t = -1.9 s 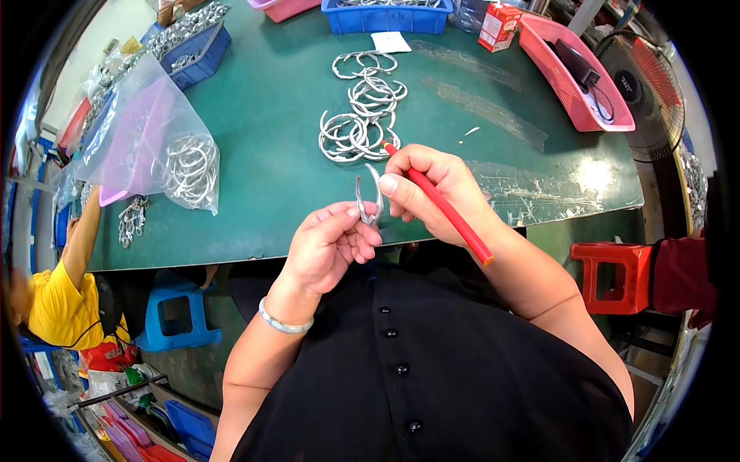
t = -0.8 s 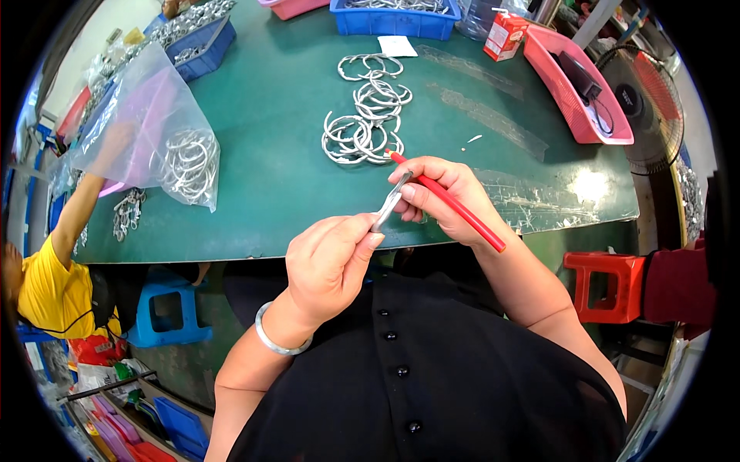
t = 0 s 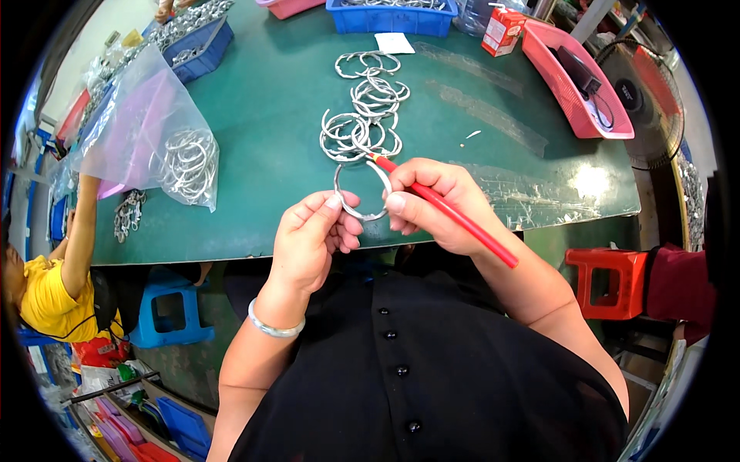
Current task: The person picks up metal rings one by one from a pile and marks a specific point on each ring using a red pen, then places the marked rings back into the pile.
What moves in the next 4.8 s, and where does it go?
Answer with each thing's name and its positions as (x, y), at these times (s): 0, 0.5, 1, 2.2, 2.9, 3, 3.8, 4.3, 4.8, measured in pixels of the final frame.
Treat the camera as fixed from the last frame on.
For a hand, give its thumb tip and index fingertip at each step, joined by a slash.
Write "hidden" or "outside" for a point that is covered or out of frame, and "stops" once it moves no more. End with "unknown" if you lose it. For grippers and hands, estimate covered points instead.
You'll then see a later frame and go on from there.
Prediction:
red pencil: (446, 209) (439, 210) (447, 203) (444, 189) (443, 189) (443, 191) outside (390, 96) (382, 78)
left hand: (335, 197)/(353, 199) (348, 204)/(366, 214) (345, 204)/(359, 217) (330, 195)/(345, 204) (324, 193)/(341, 202) (324, 192)/(342, 201) (325, 180)/(336, 174) (329, 182)/(339, 175) unknown
right hand: (389, 199)/(391, 198) (376, 193)/(386, 199) (383, 176)/(388, 187) (391, 168)/(396, 183) (393, 173)/(395, 185) (394, 173)/(396, 184) outside (384, 94)/(381, 78) (388, 72)/(384, 59)

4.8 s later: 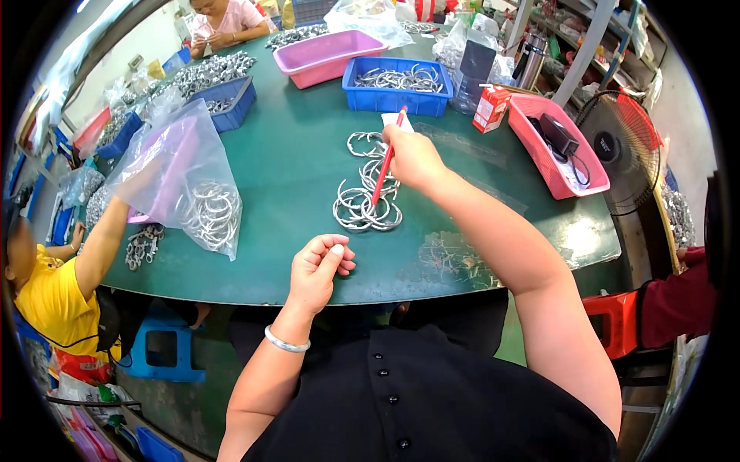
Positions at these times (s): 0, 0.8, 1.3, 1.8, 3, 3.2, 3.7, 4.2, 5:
red pencil: (387, 157) (387, 260) (411, 254) (406, 268) (397, 276) (411, 269) (417, 267) (418, 271) (404, 276)
silver open metal ring: hidden (352, 236) (359, 247) (354, 256) (346, 260) (358, 260) (375, 262) (363, 253) (361, 262)
right hand: (393, 152)/(389, 140) (383, 257)/(378, 251) (387, 242)/(389, 232) (373, 262)/(381, 244) (370, 277)/(377, 262) (387, 262)/(393, 255) (391, 258)/(398, 251) (389, 263)/(396, 254) (372, 262)/(382, 256)

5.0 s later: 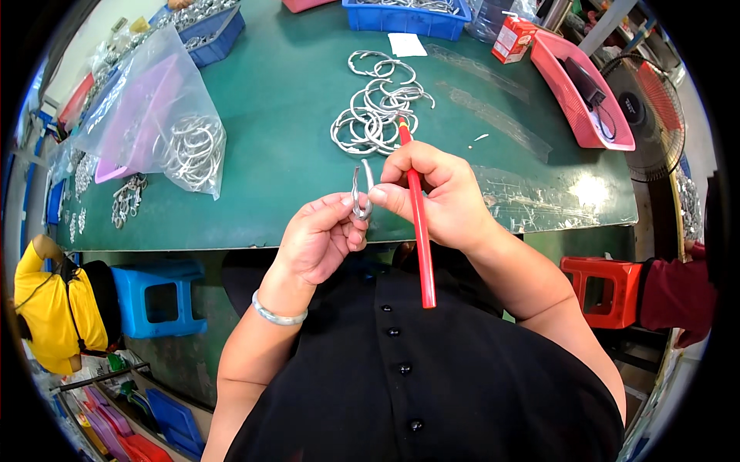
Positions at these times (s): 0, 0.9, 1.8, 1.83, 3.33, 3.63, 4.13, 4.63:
red pencil: (417, 210) (438, 201) (431, 205) (431, 205) (439, 209) (439, 210) (439, 212) (460, 202)
left hand: (345, 195)/(358, 203) (346, 184)/(357, 193) (344, 180)/(356, 192) (344, 180)/(356, 192) (336, 184)/(351, 196) (342, 192)/(353, 199) (345, 189)/(356, 197) (350, 183)/(359, 196)
right hand: (376, 192)/(389, 184) (405, 184)/(409, 177) (398, 195)/(405, 184) (398, 196)/(405, 184) (403, 200)/(408, 183) (403, 203)/(407, 184) (404, 205)/(409, 188) (427, 178)/(419, 175)

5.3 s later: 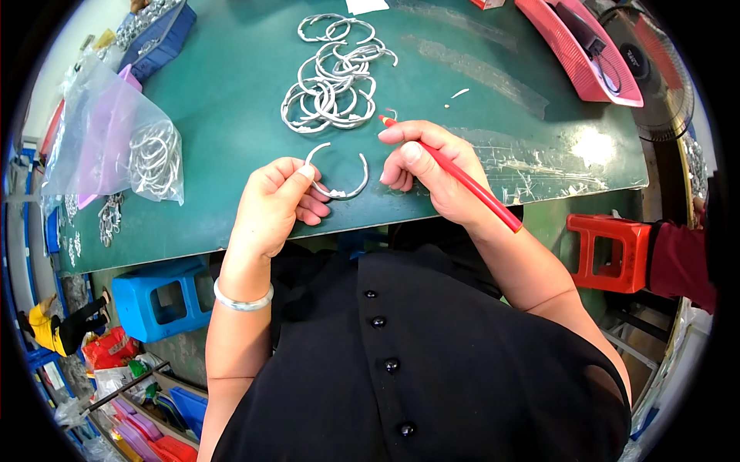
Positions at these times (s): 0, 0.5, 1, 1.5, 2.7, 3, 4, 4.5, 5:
red pencil: (451, 171) (451, 163) (449, 170) (444, 174) (458, 153) (456, 150) (454, 155) (454, 156) (453, 161)
silver open metal ring: (336, 171) (337, 172) (338, 171) (339, 172) (320, 157) (309, 146) (28, 142) hidden hidden
left hand: (310, 165)/(319, 177) (311, 165)/(321, 177) (313, 166)/(321, 176) (313, 165)/(321, 177) (285, 155)/(302, 163) (273, 153)/(289, 160) (30, 152)/(35, 146) (77, 107)/(76, 93) (309, 69)/(302, 75)
right hand: (405, 146)/(384, 142) (397, 161)/(387, 167) (388, 181)/(398, 184) (382, 186)/(389, 186) (416, 130)/(400, 126) (414, 132)/(400, 128) (413, 140)/(401, 134) (411, 143)/(399, 136) (407, 148)/(395, 141)

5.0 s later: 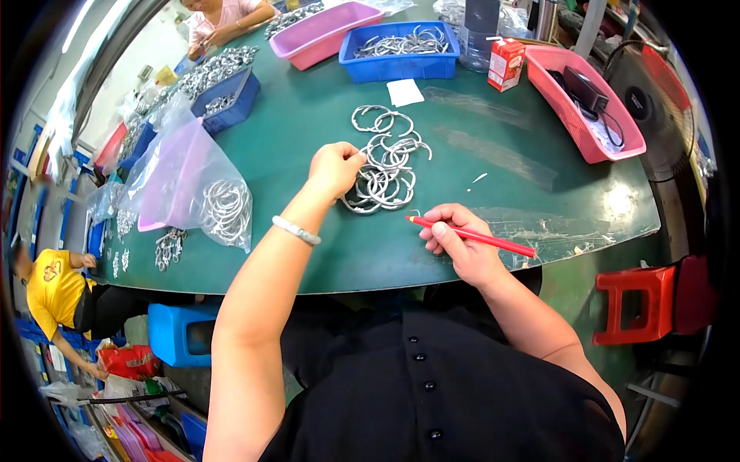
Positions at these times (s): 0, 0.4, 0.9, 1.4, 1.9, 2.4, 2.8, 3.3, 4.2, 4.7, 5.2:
red pencil: (472, 234) (473, 238) (471, 238) (472, 236) (472, 238) (424, 266) (438, 268) (405, 289) (436, 251) (442, 250) (453, 231)
silver open metal ring: hidden (360, 180) (301, 190) (271, 186) (281, 197) (350, 275) (355, 264) (343, 268) (361, 248) (362, 250) (374, 255)
left hand: (364, 154)/(358, 158) (346, 149)/(333, 157) (294, 169)/(294, 177) (274, 170)/(266, 172) (276, 173)/(281, 184) (357, 241)/(378, 249) (306, 254)/(347, 241) (332, 265)/(349, 253) (333, 260)/(347, 263) (334, 260)/(347, 263) (356, 254)/(364, 263)
right hand: (437, 225)/(429, 219) (435, 228)/(428, 222) (435, 228)/(429, 223) (439, 224)/(430, 218) (436, 220)/(424, 213) (380, 259)/(374, 243) (398, 255)/(394, 245) (366, 287)/(360, 261) (389, 234)/(381, 223) (397, 230)/(388, 222) (411, 240)/(417, 245)

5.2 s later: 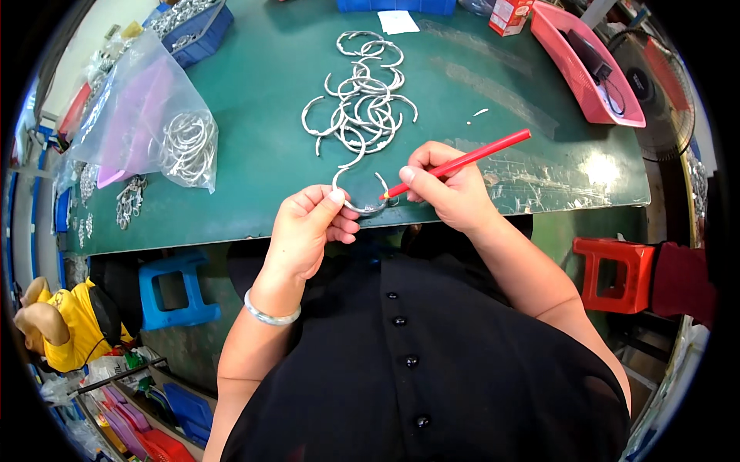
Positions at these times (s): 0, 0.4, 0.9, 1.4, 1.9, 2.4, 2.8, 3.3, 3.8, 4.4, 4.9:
red pencil: (456, 164) (456, 172) (457, 166) (457, 167) (470, 159) (473, 162) (471, 164) (471, 165) (466, 165) (455, 185) (441, 214)
silver open metal ring: (360, 189) (359, 190) (359, 189) (360, 191) (347, 181) (286, 156) (69, 95) hidden hidden hidden hidden
silver open metal ring: (321, 117) (321, 117) (321, 117) (321, 117) (321, 117) (321, 117) (321, 117) (321, 117) (319, 127) (360, 157) (365, 183)
left hand: (338, 188)/(348, 199) (338, 189)/(346, 203) (337, 190)/(345, 200) (336, 190)/(345, 201) (319, 188)/(330, 196) (251, 172)/(269, 173) (60, 115)/(62, 107) (221, 93)/(221, 79) (307, 116)/(303, 114) (328, 156)/(327, 161) (333, 172)/(342, 172)
right hand: (406, 171)/(411, 179) (402, 185)/(414, 191) (402, 178)/(412, 185) (402, 178)/(412, 186) (437, 143)/(424, 150) (441, 145)/(427, 149) (438, 150)/(424, 153) (435, 151)/(423, 153) (431, 151)/(419, 154) (412, 162)/(401, 152) (392, 198)/(393, 186)

